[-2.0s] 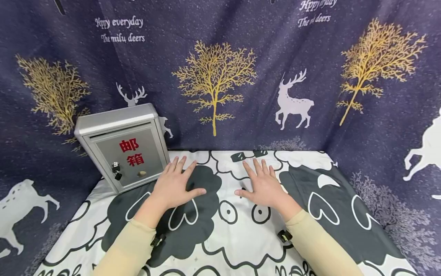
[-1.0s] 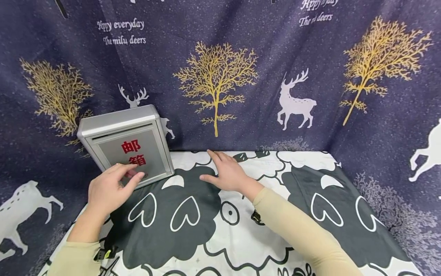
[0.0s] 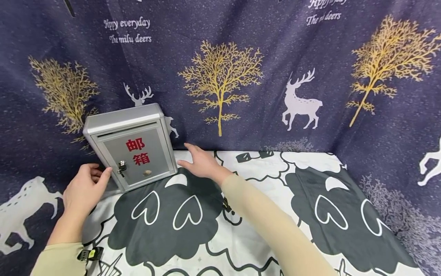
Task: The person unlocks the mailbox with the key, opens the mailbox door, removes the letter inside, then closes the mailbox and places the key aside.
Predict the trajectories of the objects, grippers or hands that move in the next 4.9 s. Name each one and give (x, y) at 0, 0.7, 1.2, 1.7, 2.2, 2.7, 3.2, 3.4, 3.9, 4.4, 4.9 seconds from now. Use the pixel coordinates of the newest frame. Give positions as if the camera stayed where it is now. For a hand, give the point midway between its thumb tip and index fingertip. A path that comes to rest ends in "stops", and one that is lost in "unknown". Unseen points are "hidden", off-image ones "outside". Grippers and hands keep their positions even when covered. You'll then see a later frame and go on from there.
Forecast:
silver metal mailbox: (132, 149) (131, 148) (131, 148) (131, 148) (131, 148) (133, 149) (148, 146) (155, 145) (173, 142) (189, 141) (208, 143)
left hand: (101, 168) (105, 162) (103, 159) (103, 160) (103, 160) (106, 161) (121, 157) (129, 155) (145, 151) (161, 149) (178, 149)
right hand: (180, 153) (169, 145) (167, 143) (167, 142) (167, 142) (169, 143) (183, 142) (189, 142) (207, 141) (222, 143) (239, 147)

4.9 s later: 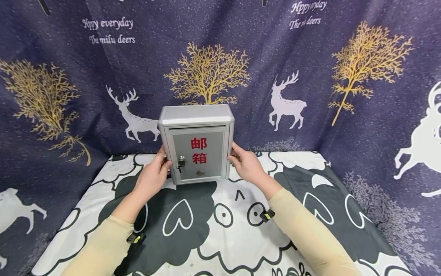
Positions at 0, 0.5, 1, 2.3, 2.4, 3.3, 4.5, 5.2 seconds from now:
silver metal mailbox: (197, 145) (212, 146) (221, 147) stops
black-headed mailbox keys: (181, 163) (181, 163) (181, 163) (181, 163) (181, 163) (181, 163) (181, 163) (202, 163)
left hand: (166, 152) (181, 152) (188, 153) stops
right hand: (228, 148) (242, 152) (249, 153) (250, 153) (250, 153) (242, 154) (205, 164) (203, 166)

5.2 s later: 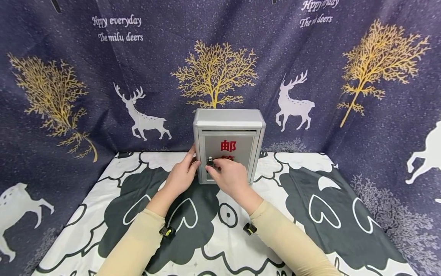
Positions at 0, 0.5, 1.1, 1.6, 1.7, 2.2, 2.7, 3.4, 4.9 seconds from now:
black-headed mailbox keys: (210, 163) (210, 163) (210, 163) (210, 163) (211, 163) (210, 163) (210, 163) (207, 165) (209, 173)

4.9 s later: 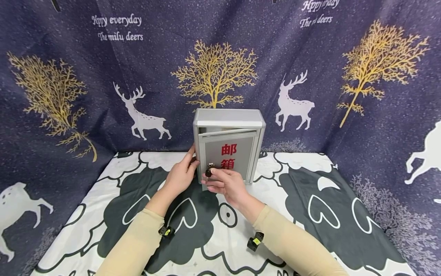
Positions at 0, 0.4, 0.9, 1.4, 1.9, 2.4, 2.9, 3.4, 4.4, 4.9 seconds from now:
black-headed mailbox keys: (209, 172) (211, 176) (215, 182) (221, 188) (232, 196) (245, 201) (257, 201) (264, 201) (274, 201) (274, 201)
right hand: (208, 170) (210, 176) (214, 182) (222, 188) (232, 195) (244, 200) (255, 202) (262, 201) (272, 198) (272, 198)

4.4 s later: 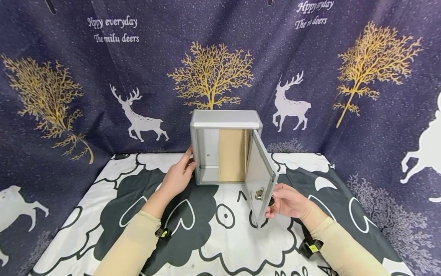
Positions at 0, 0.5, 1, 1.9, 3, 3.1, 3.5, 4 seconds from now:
left hand: (193, 153) (185, 150) (204, 151) (219, 154) (222, 155) (222, 154) (227, 157) (227, 155)

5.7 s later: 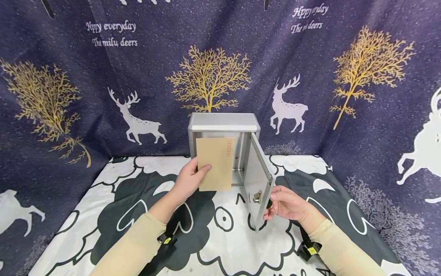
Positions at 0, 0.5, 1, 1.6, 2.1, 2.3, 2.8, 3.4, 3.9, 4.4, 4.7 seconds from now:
brown paper envelope: (216, 164) (198, 163) (179, 165) (163, 166) (158, 173) (157, 178) (155, 182) (155, 186) stops
left hand: (210, 164) (193, 164) (174, 166) (158, 166) (152, 169) (151, 172) (149, 177) (146, 183) (143, 189) (140, 192) (142, 186)

